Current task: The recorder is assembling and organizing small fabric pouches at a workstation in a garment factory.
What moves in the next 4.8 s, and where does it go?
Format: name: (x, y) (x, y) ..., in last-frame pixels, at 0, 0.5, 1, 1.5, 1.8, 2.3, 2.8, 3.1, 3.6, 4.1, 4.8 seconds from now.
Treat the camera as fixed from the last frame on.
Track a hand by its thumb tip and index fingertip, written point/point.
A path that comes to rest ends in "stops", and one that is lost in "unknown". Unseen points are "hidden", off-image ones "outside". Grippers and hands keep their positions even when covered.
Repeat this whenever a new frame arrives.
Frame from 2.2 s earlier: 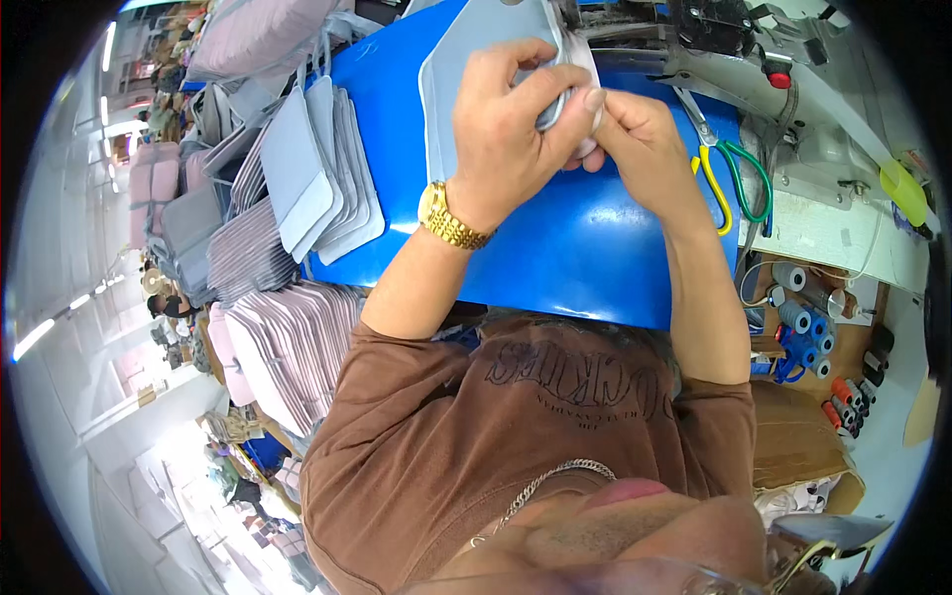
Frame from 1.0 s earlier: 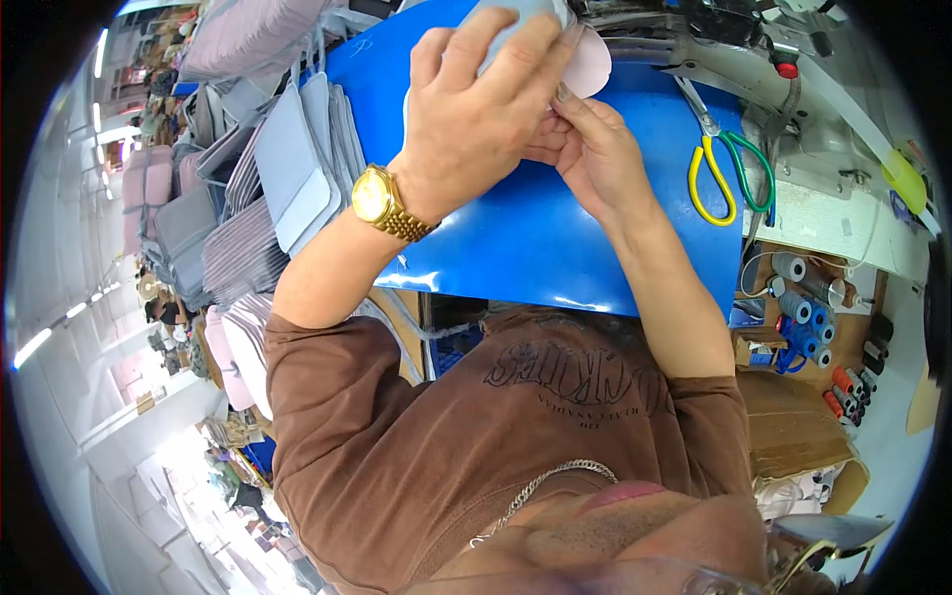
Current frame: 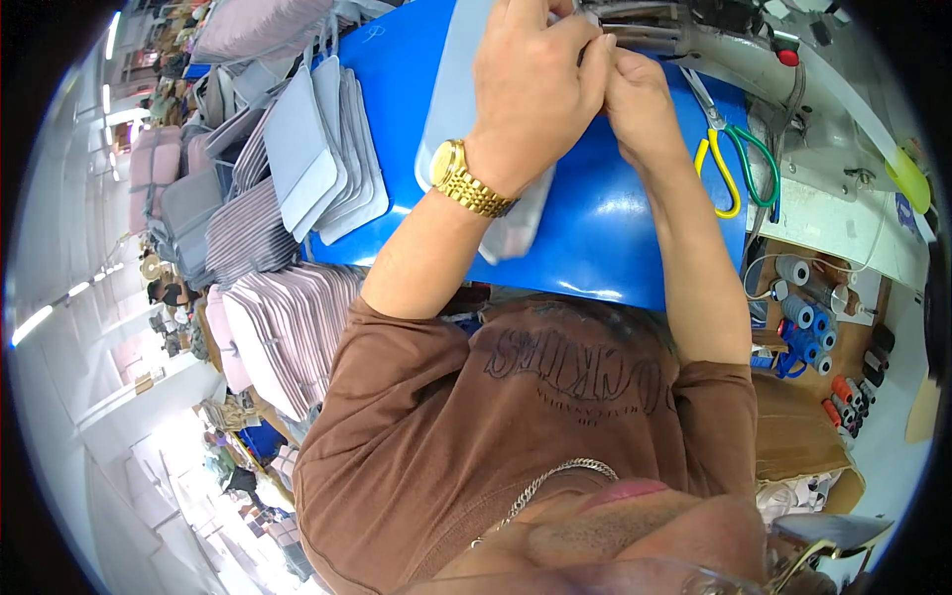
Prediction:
grey fabric pouch with pink zipper: (483, 112) (578, 168) (580, 156) (578, 148) (572, 134) (575, 99) (558, 54) (557, 31) (552, 31) (515, 45) hidden
left hand: (610, 34)/(599, 23) (576, 2)/outside outside (561, 7)/outside (611, 110)/(575, 125) (587, 17)/(570, 48) (621, 22)/(589, 48) (641, 22)/(610, 50) (619, 29)/(593, 59) (588, 53)/(578, 63) outside
right hand: (581, 51)/(562, 70) (615, 45)/(622, 69) (646, 66)/(650, 101) (709, 72)/(698, 63) (606, 99)/(609, 54) (615, 71)/(616, 35) unknown

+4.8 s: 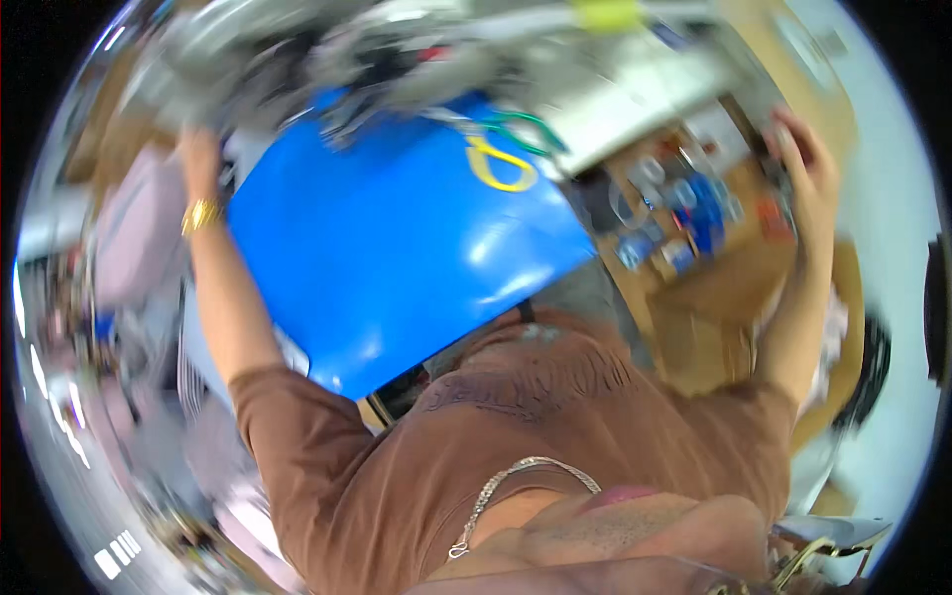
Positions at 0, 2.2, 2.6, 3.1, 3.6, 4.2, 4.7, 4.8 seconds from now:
pink zipper strip loop: hidden hidden (792, 314) (799, 305) (839, 250) (321, 253) (350, 183) (357, 182)
left hand: (202, 150)/(206, 145) (346, 194)/(344, 188) (346, 195)/(343, 190) (379, 171)/(376, 166) (359, 206)/(355, 196) (241, 182)/(272, 158) (202, 170)/(211, 153) (233, 174)/(244, 164)
right hand: (779, 129)/(770, 108) (857, 323)/(871, 323) (783, 310)/(792, 299) unknown

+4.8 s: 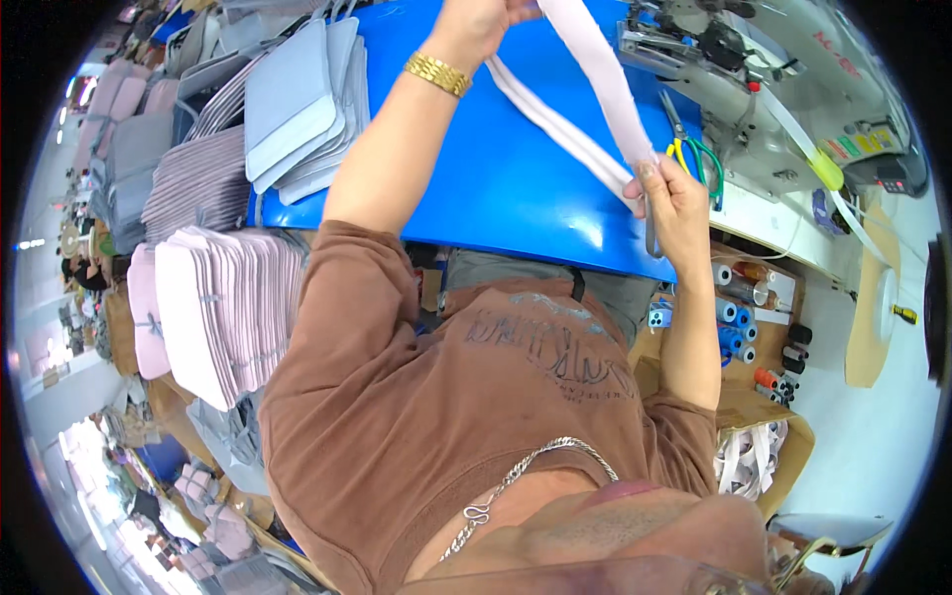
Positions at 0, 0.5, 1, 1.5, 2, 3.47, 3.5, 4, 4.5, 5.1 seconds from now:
pink zipper strip loop: (610, 86) (574, 129) (561, 142) (568, 180) (556, 179) (599, 137) (602, 133) (627, 168) (649, 205) (597, 140)
grey fabric panel with pocket: (290, 101) (286, 120) (413, 148) (492, 224) (500, 213) (547, 154) (551, 148) (604, 103) (600, 87) (603, 57)
left hand: outside (335, 133)/(336, 122) (492, 189)/(503, 177) (556, 178)/(556, 166) (536, 195)/(545, 190) (574, 93)/(570, 94) (578, 91)/(573, 91) (621, 34)/(617, 36) (614, 11)/(639, 8) (593, 28)/(609, 9)
right hand: (637, 165)/(625, 173) (606, 187)/(597, 199) (569, 185)/(558, 195) (559, 224)/(558, 226) (551, 226)/(559, 230) (618, 189)/(613, 197) (621, 186)/(617, 195) (677, 151)/(672, 174) (658, 125)/(634, 138) (639, 78)/(616, 85)

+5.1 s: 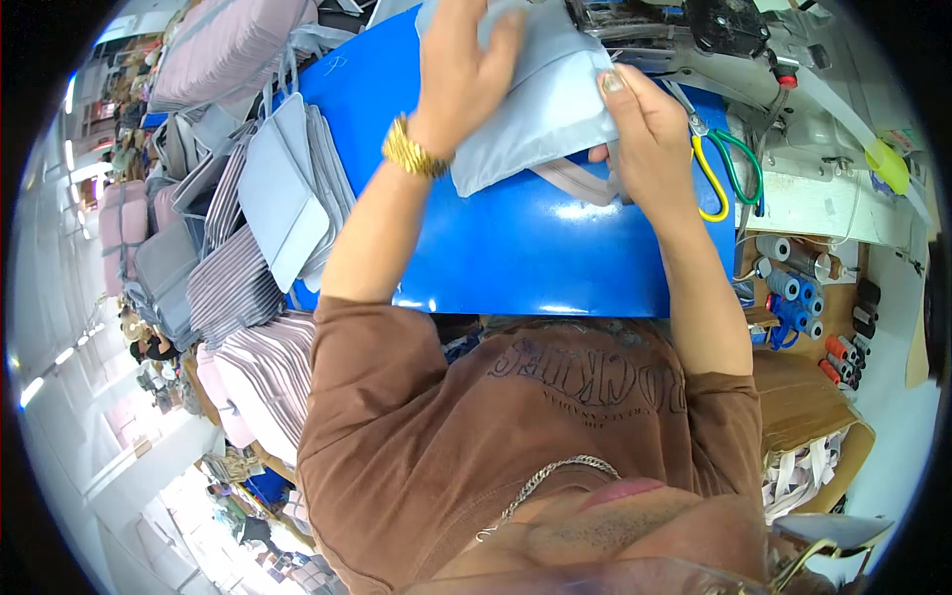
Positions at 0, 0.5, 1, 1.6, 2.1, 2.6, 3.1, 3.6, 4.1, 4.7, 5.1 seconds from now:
pink zipper strip loop: (577, 181) (565, 166) (568, 157) (588, 164) (610, 78) (596, 168) (582, 139) (590, 132) (605, 121) (600, 126) (596, 130)
grey fabric panel with pocket: (533, 92) (525, 54) (425, 71) (505, 151) (522, 137) (474, 81) (426, 60) (416, 142) (533, 169) (527, 183) (511, 127)
left hand: (521, 27)/outside (505, 78)/(572, 66) (531, 72)/(562, 38) (583, 70)/(578, 61) (554, 234)/(590, 207) (506, 150)/(594, 138) (521, 70)/(584, 51) (552, 70)/(568, 44) (592, 287)/(603, 216) (568, 330)/(624, 311) (545, 240)/(613, 218)
right hand: (606, 79)/(582, 94) (592, 89)/(571, 85) (581, 76)/(572, 72) (588, 74)/(578, 66) (602, 82)/(585, 64) (595, 76)/(573, 57) (588, 77)/(569, 53) (587, 77)/(574, 57) (592, 86)/(570, 57) stops

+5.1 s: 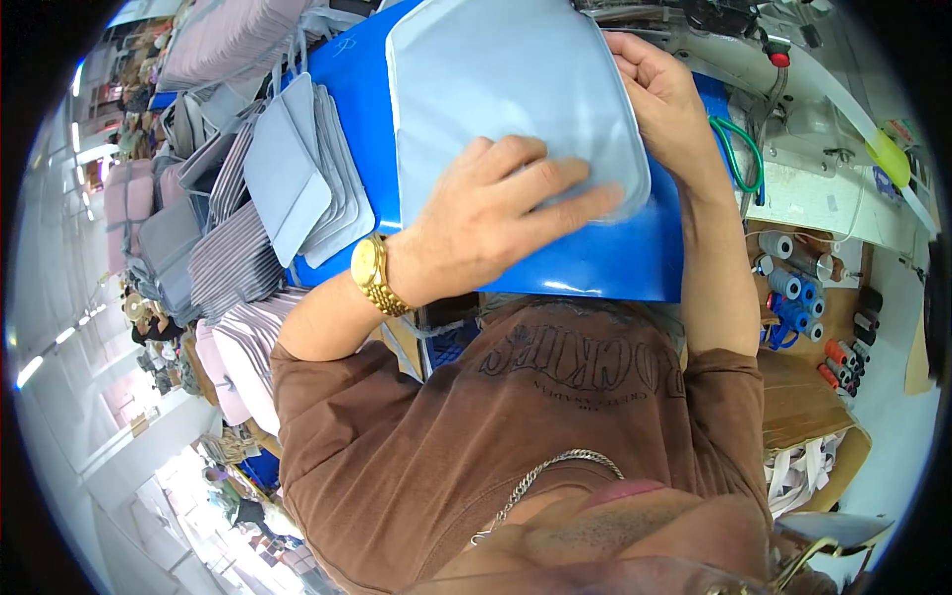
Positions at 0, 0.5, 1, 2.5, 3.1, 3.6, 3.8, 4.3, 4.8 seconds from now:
pink zipper strip loop: (597, 111) (591, 115) (579, 78) (576, 225) (554, 132) (556, 102) (570, 97) (603, 87) hidden
grey fabric panel with pocket: (513, 104) (484, 41) (399, 51) (519, 101) (505, 49) (444, 132) (510, 195) (549, 161) (543, 141)
left hand: (542, 213)/(609, 192) (516, 98)/(583, 86) (552, 56)/(576, 26) (527, 198)/(595, 177) (526, 73)/(584, 60) (543, 40)/(563, 29) (580, 43)/(570, 41) (523, 89)/(509, 45) (476, 164)/(479, 148)
right hand: (596, 67)/(573, 42) (597, 64)/(573, 40) (589, 48)/(583, 42) (620, 194)/(593, 177) (595, 93)/(578, 101) (575, 44)/(597, 70) (585, 42)/(598, 60) (586, 158)/(604, 183) (637, 109)/(631, 122)

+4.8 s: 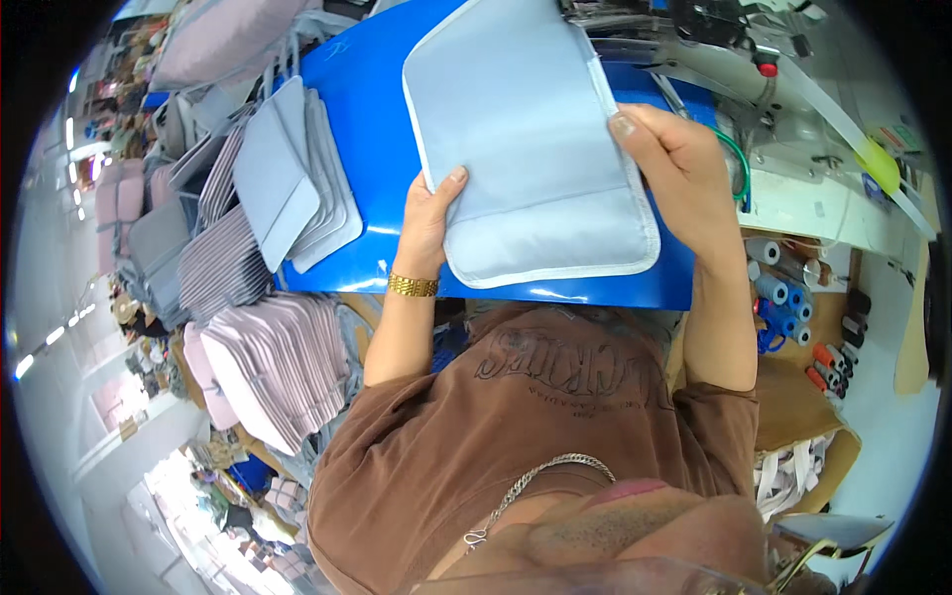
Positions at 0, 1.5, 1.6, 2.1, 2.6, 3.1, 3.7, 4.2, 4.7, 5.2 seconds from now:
pink zipper strip loop: hidden (542, 151) hidden hidden hidden hidden hidden hidden hidden (392, 302)
grey fabric panel with pocket: (528, 149) (487, 69) (496, 56) (544, 46) (542, 40) (512, 46) (513, 80) (559, 161) (551, 154) (488, 306)
pink fabric panel: (241, 387) (241, 387) (241, 387) (241, 387) (241, 387) (241, 387) (241, 387) (241, 387) (252, 357) (255, 282)
left hand: (461, 171)/(465, 155) (414, 84)/(416, 75) (420, 74)/(427, 67) (480, 152)/(470, 131) (552, 147)/(541, 110) (521, 121)/(572, 78) (566, 139)/(593, 109) (307, 290)/(287, 264) (219, 357)/(223, 375) (263, 231)/(258, 212)
right hand: (623, 117)/(617, 130) (647, 84)/(653, 111) (775, 114)/(769, 124) unknown

